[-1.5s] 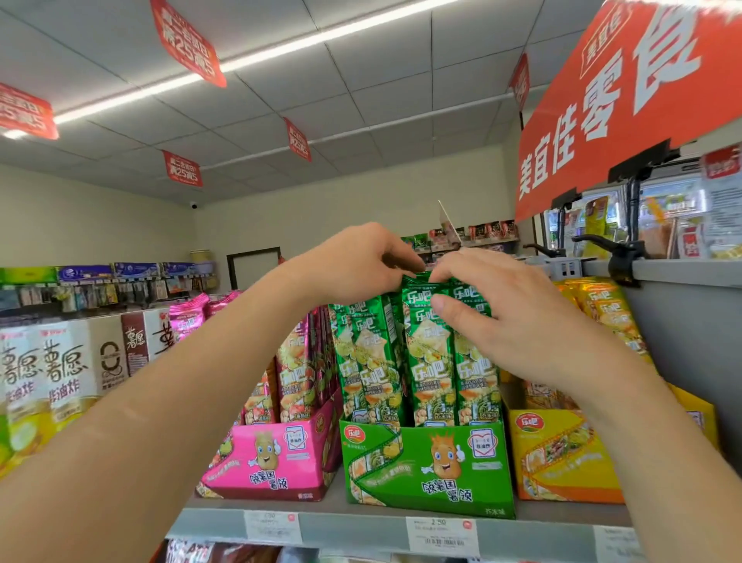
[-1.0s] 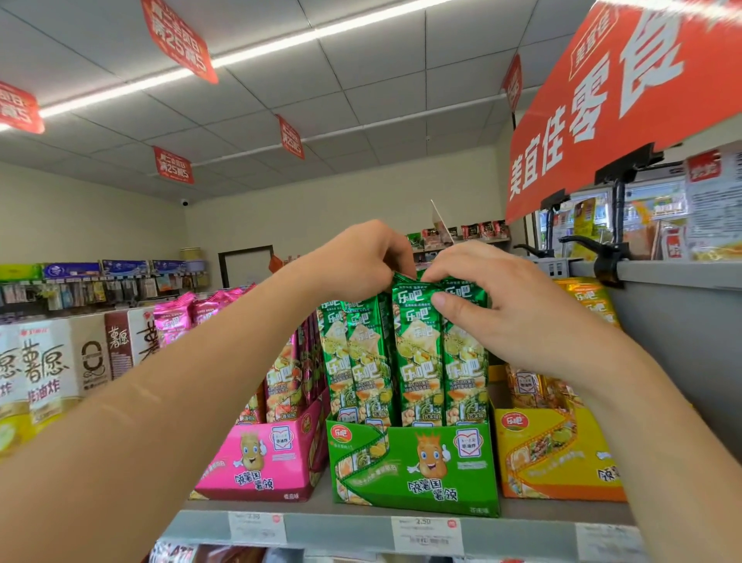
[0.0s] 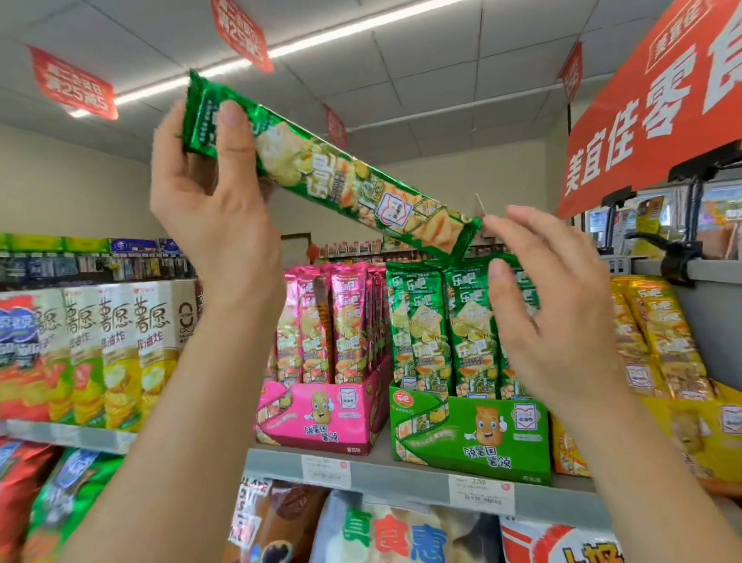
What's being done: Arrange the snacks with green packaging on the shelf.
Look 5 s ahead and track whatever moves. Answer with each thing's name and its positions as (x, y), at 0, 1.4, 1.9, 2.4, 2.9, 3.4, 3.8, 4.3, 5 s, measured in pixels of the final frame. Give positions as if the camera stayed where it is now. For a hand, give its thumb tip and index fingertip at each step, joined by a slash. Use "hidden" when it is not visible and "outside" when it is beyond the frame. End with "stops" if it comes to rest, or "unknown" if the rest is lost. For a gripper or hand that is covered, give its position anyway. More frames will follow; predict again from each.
long green snack packet: (330, 174) outside outside (167, 557) (133, 512) (149, 490) (153, 485) (253, 546) (301, 523)
left hand: (233, 113)/(229, 109) (144, 422)/(191, 404) (154, 440)/(181, 405) (187, 520)/(213, 511) (150, 502)/(170, 492) (199, 531)/(210, 513) outside/(233, 537) outside/(253, 556) outside
right hand: (496, 262)/(486, 220) outside outside outside outside outside outside outside/(247, 505) (255, 538)/(294, 452)

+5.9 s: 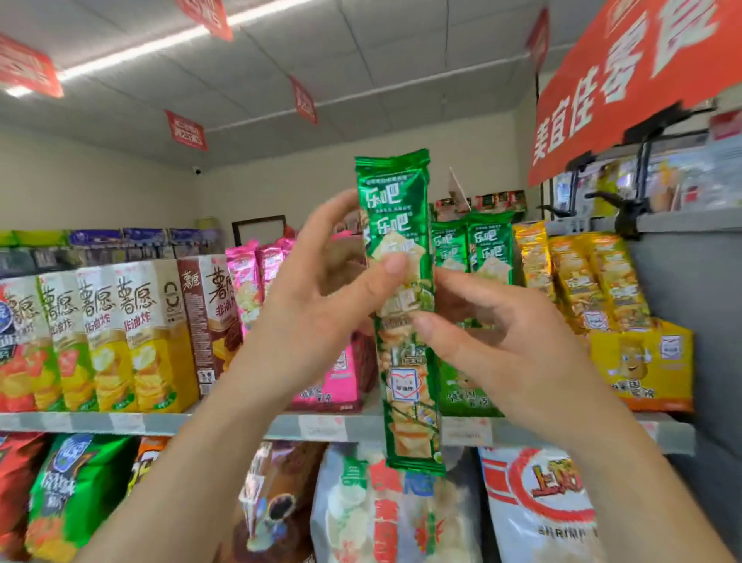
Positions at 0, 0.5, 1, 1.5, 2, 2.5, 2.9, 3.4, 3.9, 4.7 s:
long green snack packet: (405, 311) (375, 151) (403, 132) (430, 177) (447, 222) hidden hidden hidden hidden hidden
long green snack packet: hidden hidden hidden hidden hidden hidden hidden hidden (440, 171) (316, 259)
left hand: (404, 261)/(374, 188) (344, 76)/(306, 58) (382, 79)/(342, 56) (431, 143)/(420, 101) (475, 183)/(459, 224) (450, 214)/(436, 238) (464, 214)/(455, 234) (437, 230)/(451, 232) (437, 114)/(434, 96) (214, 185)/(212, 202)
right hand: (414, 318)/(405, 289) (434, 229)/(441, 213) (453, 256)/(444, 234) (459, 244)/(444, 215) (458, 246)/(458, 202) (481, 215)/(457, 207) (462, 231)/(453, 217) (461, 242)/(460, 225) (457, 243)/(457, 223) (354, 322)/(372, 220)

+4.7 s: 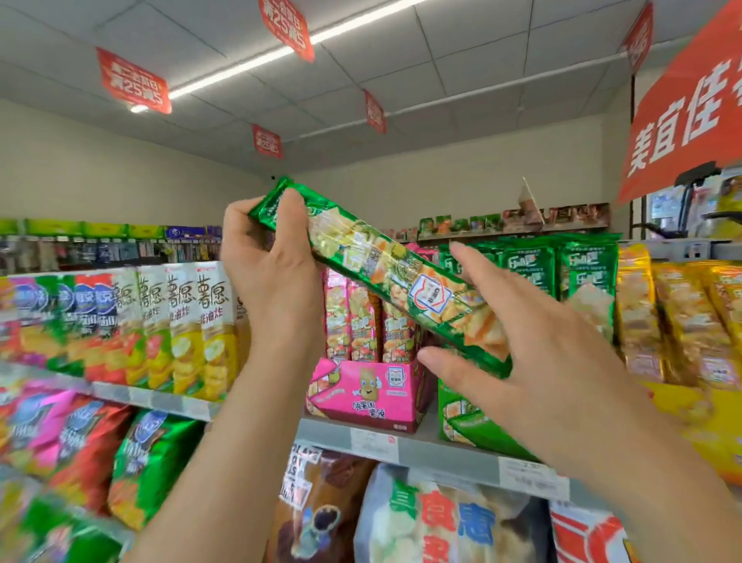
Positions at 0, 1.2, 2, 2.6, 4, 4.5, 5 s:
long green snack packet: (383, 273) (317, 438) (260, 443) (301, 435) (468, 474) (641, 307) (585, 212)
left hand: (290, 194)/(286, 211) (329, 376)/(339, 358) (263, 415)/(289, 416) (334, 515)/(350, 489) (427, 540)/(450, 490) (555, 265)/(540, 218) unknown
right hand: (423, 348)/(449, 237) (325, 534)/(313, 504) outside/(282, 547) outside/(355, 528) (463, 391)/(494, 359) (681, 129)/(685, 153) unknown

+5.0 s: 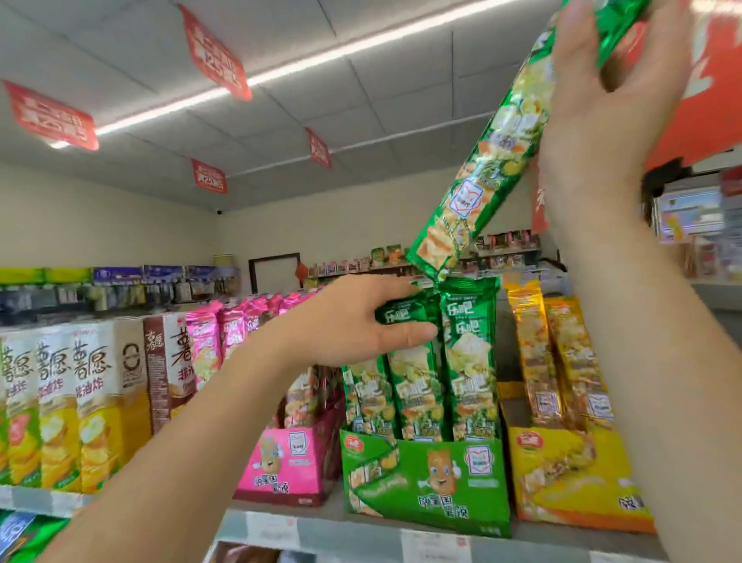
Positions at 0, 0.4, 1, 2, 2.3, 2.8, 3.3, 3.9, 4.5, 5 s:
long green snack packet: (456, 266) (441, 218) (429, 287) hidden hidden hidden hidden hidden hidden hidden
long green snack packet: hidden hidden hidden hidden hidden (375, 201) (273, 250) (204, 457) (140, 522) (126, 537)

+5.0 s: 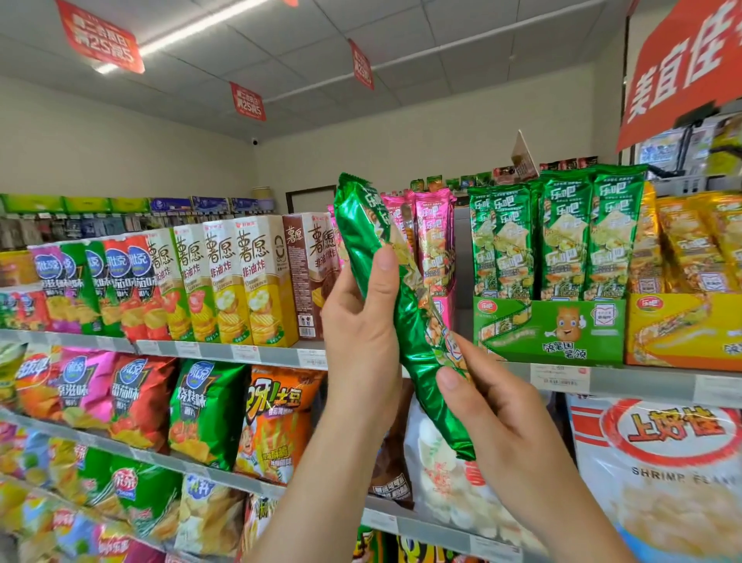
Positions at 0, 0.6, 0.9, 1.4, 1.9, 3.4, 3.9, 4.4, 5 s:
long green snack packet: (406, 313) (377, 290) (395, 284) (388, 286) (399, 281) hidden (627, 51) (549, 172) hidden
left hand: (395, 250)/(399, 246) (376, 267)/(381, 265) (423, 294)/(426, 300) (398, 293)/(414, 325) (437, 321)/(435, 325) (510, 199)/(523, 169) (585, 179)/(560, 175) (580, 181)/(557, 175) (585, 194)/(553, 185)
right hand: (437, 371)/(416, 321) (418, 411)/(401, 386) (436, 398)/(422, 390) (425, 413)/(416, 380) (428, 407)/(433, 394) unknown

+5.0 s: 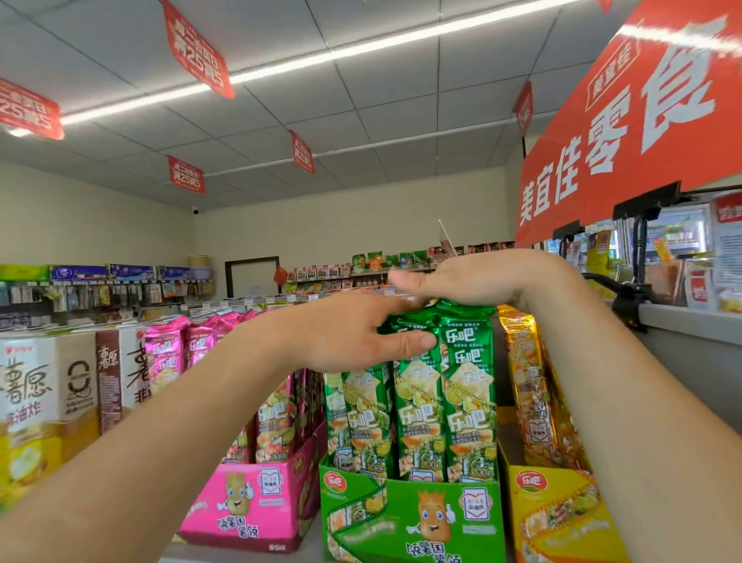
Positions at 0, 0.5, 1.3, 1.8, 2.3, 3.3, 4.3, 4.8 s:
long green snack packet: (365, 409) (365, 409) (286, 368) outside outside outside outside outside
left hand: (437, 338)/(422, 308) (400, 368)/(396, 304) (258, 259)/(218, 226) (192, 462)/(167, 497) outside outside outside outside
right hand: (384, 274)/(404, 313) (394, 308)/(387, 291) (390, 332)/(394, 305) unknown

